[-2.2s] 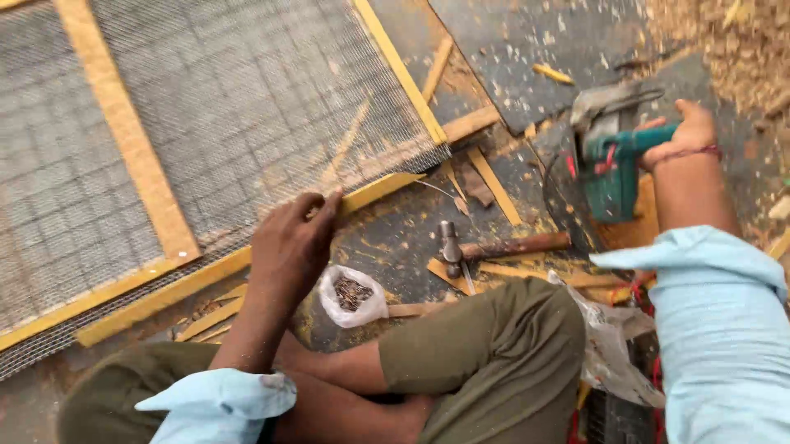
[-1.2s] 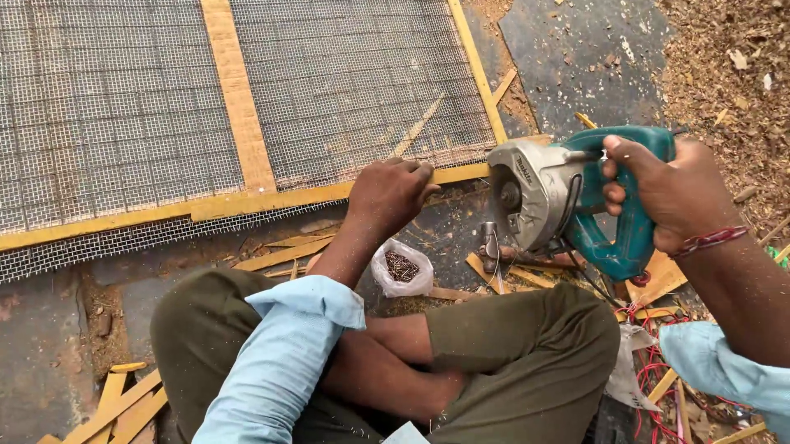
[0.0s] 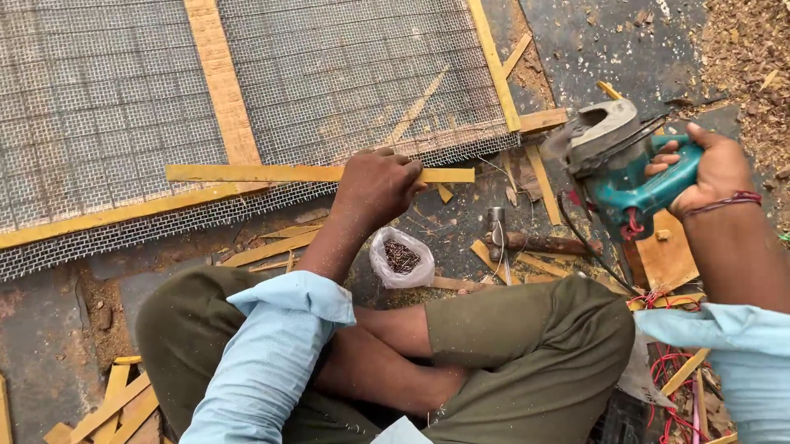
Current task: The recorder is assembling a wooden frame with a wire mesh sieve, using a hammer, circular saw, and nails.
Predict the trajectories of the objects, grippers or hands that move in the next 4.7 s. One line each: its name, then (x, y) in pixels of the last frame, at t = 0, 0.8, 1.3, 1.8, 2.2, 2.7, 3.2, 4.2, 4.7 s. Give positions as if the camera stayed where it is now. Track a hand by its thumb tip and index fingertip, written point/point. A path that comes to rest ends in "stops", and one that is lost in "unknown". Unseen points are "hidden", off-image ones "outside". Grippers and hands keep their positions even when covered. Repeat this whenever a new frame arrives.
teal circular saw: (623, 166) hidden hidden (659, 206) stops
long yellow wooden strip: (321, 174) (346, 165) (407, 163) (404, 156) (380, 169) (382, 169) (382, 171) (381, 179) (381, 179)
wooden-handled hammer: (533, 242) (533, 242) (533, 242) (533, 242) (533, 242) (533, 242) (517, 267) (668, 311) (727, 293)
left hand: (426, 185)/(406, 177) (413, 167)/(422, 143) (453, 165)/(467, 139) (458, 153)/(467, 131) (437, 162)/(443, 145) (445, 161)/(443, 144) (433, 168)/(451, 135) (391, 274)/(391, 274) (394, 273)/(393, 270)

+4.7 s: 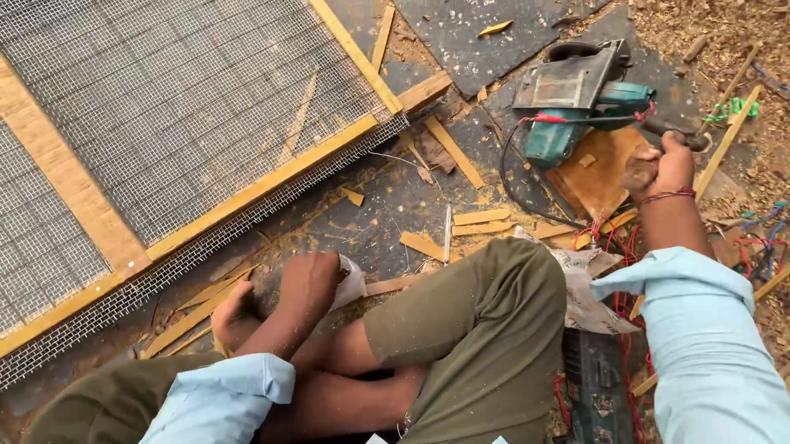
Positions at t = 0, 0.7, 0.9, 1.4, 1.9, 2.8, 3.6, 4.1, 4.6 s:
wooden-handled hammer: (660, 150) (526, 159) (400, 169) (373, 160) (384, 164) (380, 154) (361, 156) (364, 159) (372, 147)
left hand: (329, 270)/(327, 268) (329, 262)/(323, 224) (308, 202)/(301, 180) (303, 158)/(299, 151) (307, 137)/(304, 131) (320, 131)/(305, 111) (305, 137)/(290, 117) (294, 151)/(291, 125) (298, 148)/(291, 126)
right hand: (674, 130)/(664, 139) (514, 170)/(524, 160) (388, 191)/(397, 164) (369, 193)/(381, 146) (374, 194)/(388, 149) (365, 184)/(371, 140) (351, 190)/(356, 140) (354, 183)/(363, 140) (361, 178)/(378, 127)

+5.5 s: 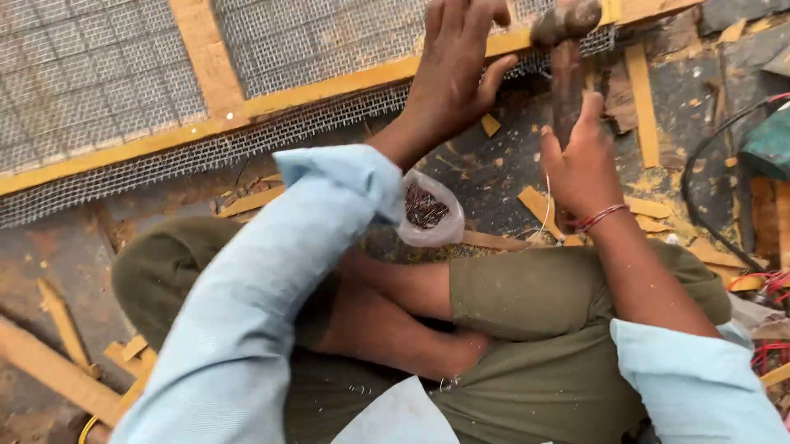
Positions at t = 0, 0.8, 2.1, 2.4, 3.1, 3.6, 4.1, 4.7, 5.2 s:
wooden-handled hammer: (567, 99) (574, 95) (576, 108) (581, 107) (444, 99) (438, 106) (440, 96) (475, 71) (456, 102)
left hand: (509, 56)/(500, 16) (419, 201)/(428, 194) (411, 58)/(415, 48) (406, 54)/(411, 42) (389, 62)/(380, 24) (367, 54)/(373, 13) (362, 54)/(362, 3) (363, 50)/(366, 16) (361, 56)/(348, 23)
right hand: (547, 127)/(581, 88) (549, 125)/(581, 95) (551, 139)/(579, 78) (549, 136)/(567, 105) (434, 141)/(449, 89) (438, 131)/(456, 82) (428, 135)/(440, 96) (447, 111)/(473, 80) (445, 133)/(459, 98)

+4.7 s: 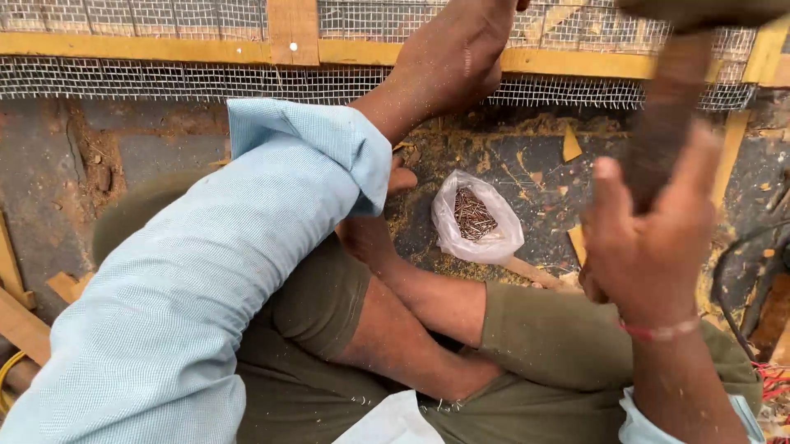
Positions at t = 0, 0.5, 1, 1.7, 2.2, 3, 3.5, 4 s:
wooden-handled hammer: (667, 123) (595, 140) (593, 142) (605, 123) (618, 131) (653, 134) (647, 130) (424, 113)
left hand: (486, 37)/outside (503, 52)/(516, 9) (461, 209)/(458, 206) (493, 210)/(495, 204) (494, 189)/(504, 185) (368, 19)/(363, 6) (376, 29)/(370, 11) (358, 32)/outside
right hand: (604, 159)/(657, 132) (566, 172)/(600, 137) (567, 174)/(597, 142) (567, 159)/(598, 139) (575, 167)/(599, 142) (606, 171)/(628, 155) (602, 169)/(626, 149) (416, 170)/(444, 94)

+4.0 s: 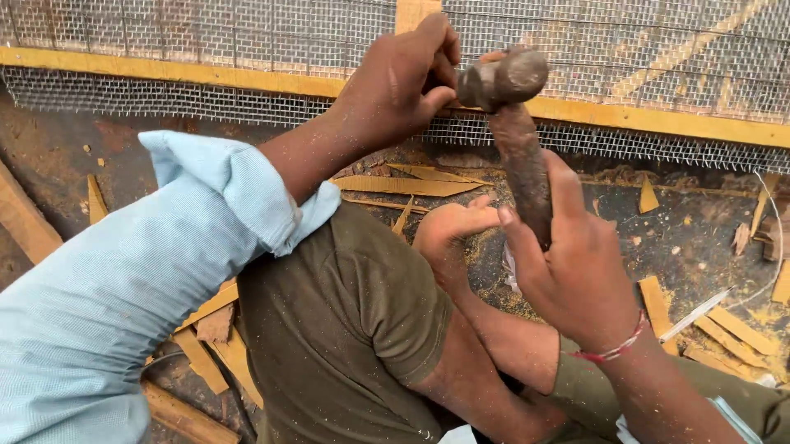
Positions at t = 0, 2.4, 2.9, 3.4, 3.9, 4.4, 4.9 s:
wooden-handled hammer: (521, 166) (548, 162) outside outside outside outside outside
right hand: (508, 216)/(542, 152) (525, 206)/(556, 162) (752, 288)/outside outside outside outside (784, 288)/outside

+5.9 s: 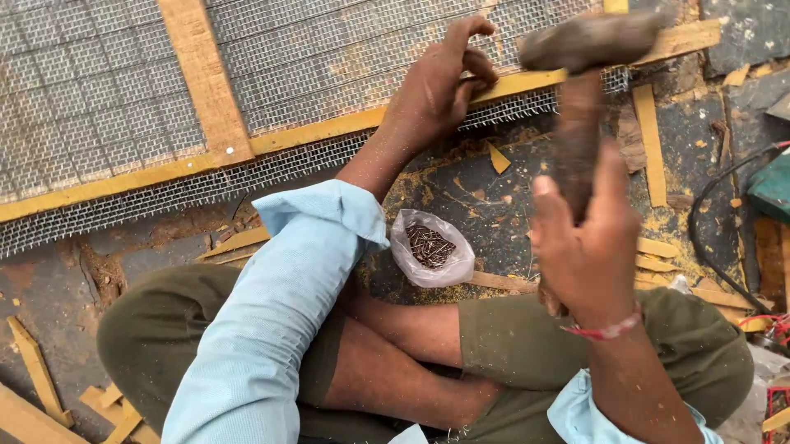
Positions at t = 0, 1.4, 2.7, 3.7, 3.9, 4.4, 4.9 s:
long yellow wooden strip: (413, 109) (413, 109) (413, 109) (412, 137) (418, 139) (413, 145) (407, 146)
wooden-handled hammer: (576, 142) (548, 191) (533, 280) stops
wooden frame with wire mesh: (222, 76) (222, 76) (222, 76) (287, 11) (289, 17) (279, 63) (295, 80)
short yellow wooden strip: (657, 248) (657, 248) (638, 209) (655, 225) (712, 187) (643, 121) (674, 109)
left hand: (475, 77)/(484, 27) (449, 72)/(460, 28) (521, 96)/(507, 80) (500, 150)/(489, 136) (502, 153)/(496, 137) (594, 153)/(609, 99) (585, 130)/(583, 113)
right hand: (546, 179)/(591, 122) (525, 207)/(550, 177) (648, 246)/(654, 238) (656, 236)/(664, 221) (713, 206)/(719, 180) (661, 131)/(644, 114) unknown

